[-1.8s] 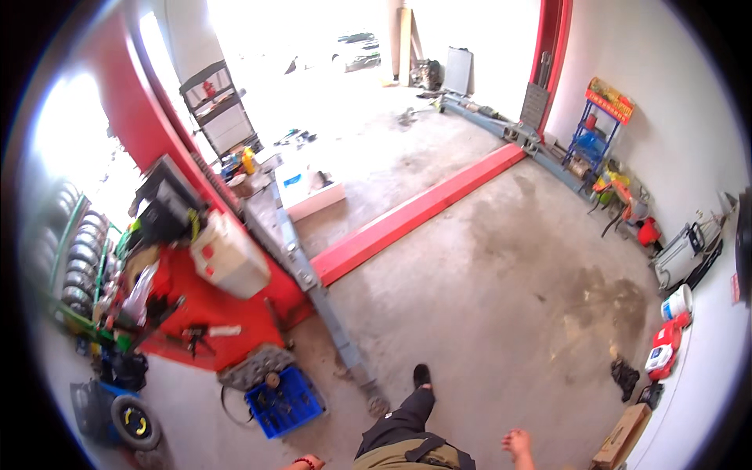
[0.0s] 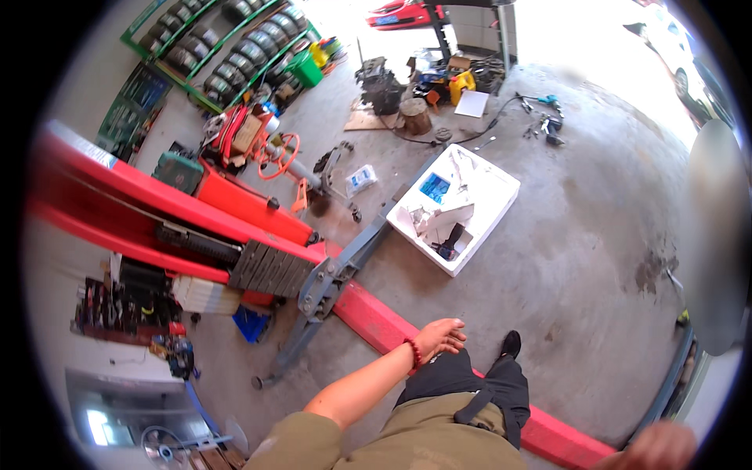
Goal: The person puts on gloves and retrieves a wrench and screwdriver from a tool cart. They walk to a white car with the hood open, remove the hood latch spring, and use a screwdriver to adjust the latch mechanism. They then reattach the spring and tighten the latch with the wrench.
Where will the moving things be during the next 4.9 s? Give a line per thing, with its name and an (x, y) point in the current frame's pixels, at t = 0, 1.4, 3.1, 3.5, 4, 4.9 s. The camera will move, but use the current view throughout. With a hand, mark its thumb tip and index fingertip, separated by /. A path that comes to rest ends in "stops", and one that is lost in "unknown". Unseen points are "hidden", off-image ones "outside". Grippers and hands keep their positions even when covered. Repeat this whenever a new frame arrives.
left hand: (456, 321)/(462, 327) (351, 463)/(359, 462) (189, 291)/(191, 294) (182, 231)/(183, 233) (209, 211)/(212, 213) (185, 136)/(187, 135)

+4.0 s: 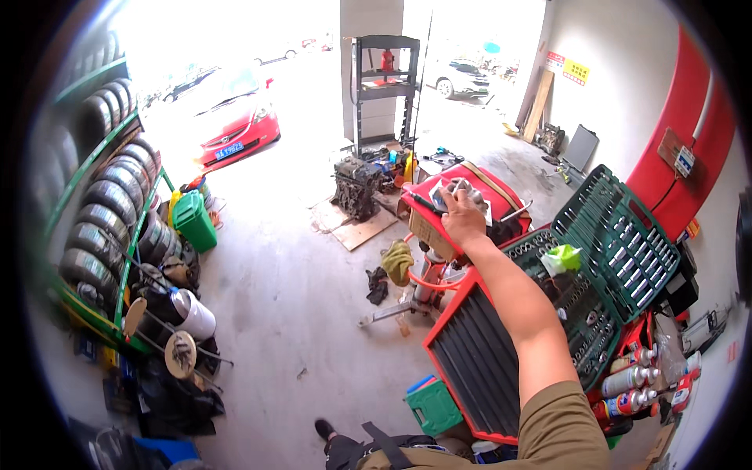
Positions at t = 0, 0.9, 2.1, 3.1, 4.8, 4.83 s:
left hand: outside (416, 235)/(431, 227) (398, 297)/(397, 289) (433, 331)/(431, 328) (414, 240)/(427, 245) (414, 244)/(428, 249)
right hand: (446, 212)/(441, 190) (491, 267)/(495, 253) (414, 293)/(418, 297) (441, 330)/(441, 331) (447, 297)/(425, 297) (434, 289)/(415, 290)

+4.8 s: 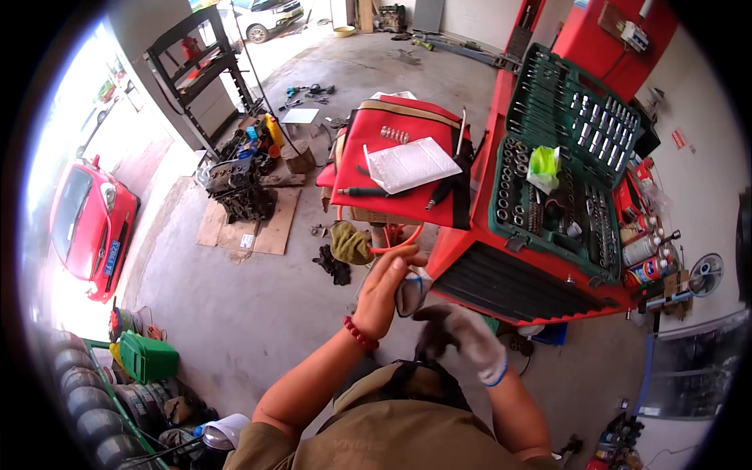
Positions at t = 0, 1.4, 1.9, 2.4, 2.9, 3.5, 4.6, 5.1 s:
small metal coil spring: (394, 134) (394, 134) (394, 134) (394, 134) (394, 134) (394, 134) (509, 145) (499, 215)
left hand: (409, 268)/(420, 254) (436, 312)/(441, 302) (456, 308)/(475, 289) (486, 299)/(480, 298) (486, 300)/(498, 293) (487, 239)/(494, 221) (520, 156)/(522, 153) (519, 227)/(517, 224)
right hand: (470, 303)/(446, 313) (438, 314)/(437, 319) (446, 320)/(453, 325) (453, 344)/(460, 342) (453, 351)/(460, 347) (445, 329)/(454, 323) (490, 221)/(479, 218) (545, 265)/(530, 270)

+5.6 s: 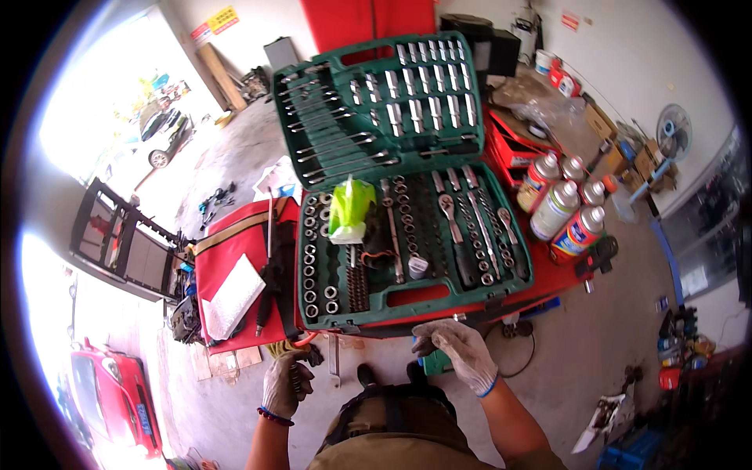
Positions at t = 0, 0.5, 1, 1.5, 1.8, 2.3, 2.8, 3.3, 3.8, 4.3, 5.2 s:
small metal coil spring: hidden hidden hidden hidden hidden hidden hidden (203, 410) (175, 426) hidden hidden
left hand: (288, 357)/(304, 357) (310, 418)/(313, 424) (317, 425)/(323, 426) (282, 393)/(292, 388) (295, 391)/(274, 357) (249, 413)/(226, 386) (233, 401)/(224, 386) (209, 410)/(204, 402) (178, 425)/(177, 423) (200, 448)/(202, 451) (138, 403)/(142, 408)
right hand: (436, 332)/(419, 331) (382, 170)/(386, 157) (398, 155)/(405, 147) (326, 305)/(320, 298) (296, 381)/(291, 366) (249, 408)/(248, 392) (249, 391)/(254, 375) (297, 382)/(302, 378) (213, 384)/(221, 377) (236, 376)/(243, 380) (158, 355)/(158, 359)

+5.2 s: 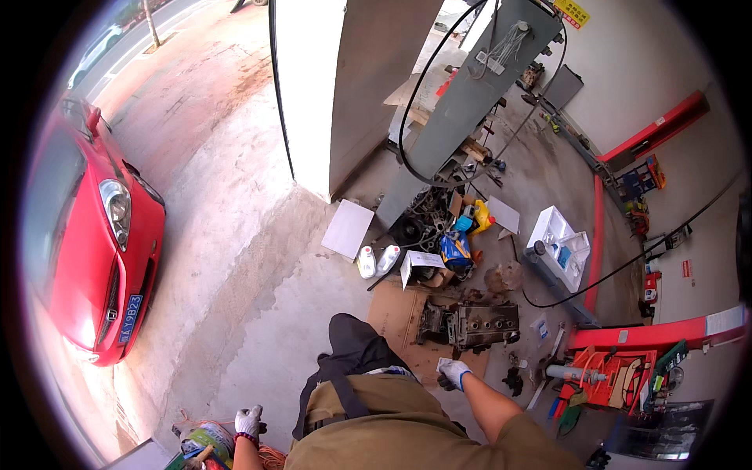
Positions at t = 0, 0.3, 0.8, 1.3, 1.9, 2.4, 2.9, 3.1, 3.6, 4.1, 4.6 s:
yellow and black handled screwdriver: hidden hidden hidden hidden hidden hidden hidden (486, 160) (486, 160) (476, 175) (486, 163)
left hand: (258, 406)/(252, 409) (207, 320)/(201, 325) (171, 269)/(167, 276) (201, 108)/(198, 107) (226, 87)/(218, 93) (310, 38)/(307, 39) (357, 35)/(355, 35) (385, 38)/(380, 38) (457, 56)/(454, 56) (470, 78)/(465, 77) (478, 84)/(474, 85)
right hand: (435, 365)/(433, 372) (349, 307)/(351, 308) (298, 193)/(295, 204) (267, 113)/(268, 120) (317, 89)/(315, 96) (348, 66)/(346, 71) (408, 63)/(406, 67) (418, 72)/(414, 75) (457, 112)/(452, 112) (464, 172)/(462, 175) (474, 162)/(473, 163)

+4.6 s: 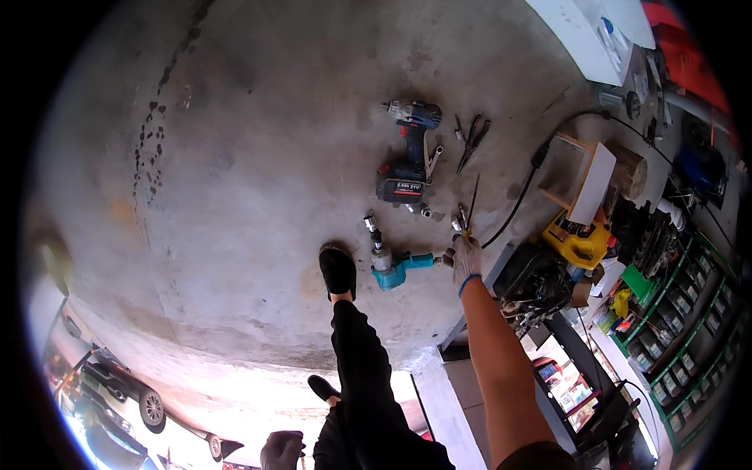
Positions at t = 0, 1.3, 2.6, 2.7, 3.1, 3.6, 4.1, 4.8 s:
yellow and black handled screwdriver: (469, 220) outside outside outside outside outside outside (256, 466)
left hand: (294, 442)/(298, 434) outside outside outside outside outside outside (255, 466)/(255, 465)
right hand: (454, 238)/(454, 237) outside (199, 429)/(201, 428) (210, 450)/(211, 447) (212, 460)/(212, 458) (205, 441)/(206, 441) outside/(213, 469) (208, 468)/(207, 466)

